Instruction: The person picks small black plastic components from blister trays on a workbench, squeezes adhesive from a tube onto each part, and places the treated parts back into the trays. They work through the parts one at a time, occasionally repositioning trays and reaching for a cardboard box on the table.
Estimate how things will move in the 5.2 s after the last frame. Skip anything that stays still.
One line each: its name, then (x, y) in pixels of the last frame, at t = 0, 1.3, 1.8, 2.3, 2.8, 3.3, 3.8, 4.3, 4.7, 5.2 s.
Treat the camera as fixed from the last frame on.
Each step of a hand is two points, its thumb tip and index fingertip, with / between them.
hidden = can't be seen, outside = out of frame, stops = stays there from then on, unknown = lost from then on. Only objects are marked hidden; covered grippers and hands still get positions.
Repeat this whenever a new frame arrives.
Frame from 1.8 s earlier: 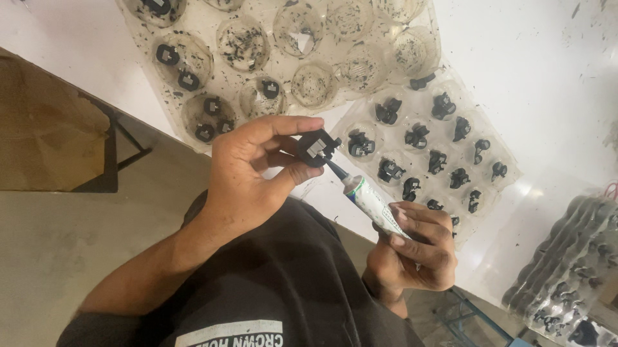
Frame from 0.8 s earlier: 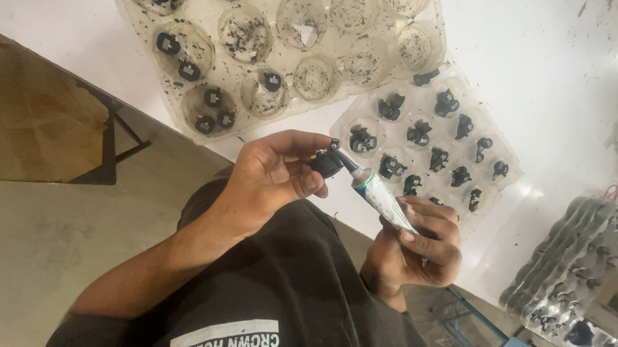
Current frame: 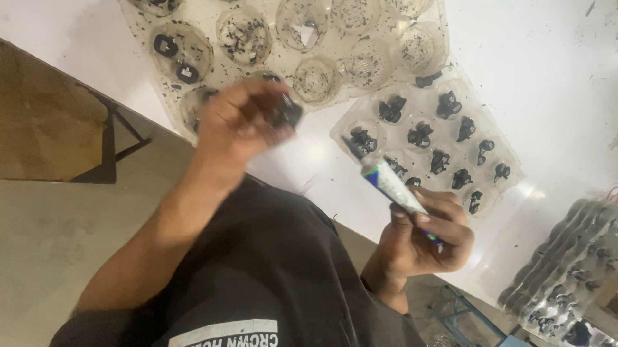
blue and white adhesive tube: (392, 185) (405, 174) (408, 181) (408, 193) (408, 227) outside outside outside outside outside
small round black plastic component: (286, 113) (230, 101) (230, 101) (230, 101) (230, 101) hidden hidden hidden hidden hidden
left hand: (286, 122)/(284, 93) (169, 29)/(153, 23) (215, 96)/(196, 91) (245, 120)/(222, 118) (257, 136)/(231, 125) (390, 269)/(389, 251) (426, 325)/(430, 315) outside outside outside
right hand: (401, 201)/(422, 220) (404, 190)/(425, 194) (409, 196)/(429, 201) (409, 204)/(426, 210) (410, 242)/(426, 248) outside outside outside outside outside

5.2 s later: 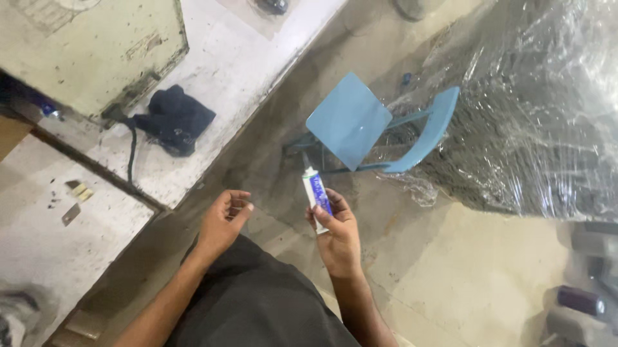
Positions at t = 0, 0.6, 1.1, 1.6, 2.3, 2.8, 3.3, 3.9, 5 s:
blue and white adhesive tube: (317, 196) (308, 49) outside outside outside outside (249, 51) (249, 77) (238, 73)
left hand: (256, 198)/(254, 187) (269, 42)/(268, 45) (260, 9)/(238, 15) (248, 8)/(230, 11) (225, 27)/(197, 33) outside/(251, 0) (234, 37)/(234, 46) (237, 67)/(237, 76) (240, 55)/(231, 68)
right hand: (318, 209)/(324, 191) (302, 58)/(301, 44) outside outside outside outside outside outside outside

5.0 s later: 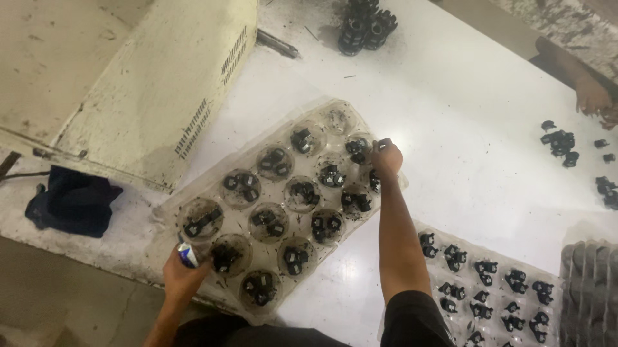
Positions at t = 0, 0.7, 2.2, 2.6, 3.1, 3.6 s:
blue and white adhesive tube: (187, 255) (123, 284) outside outside outside outside
large clear blister tray filled with black components: (295, 198) (278, 227) stops
small black plastic component: hidden (365, 180) outside outside outside outside
left hand: (211, 252)/(195, 246) (150, 268)/(139, 276) outside outside outside outside
right hand: (371, 134)/(377, 138) (352, 175)/(360, 169) outside outside outside outside

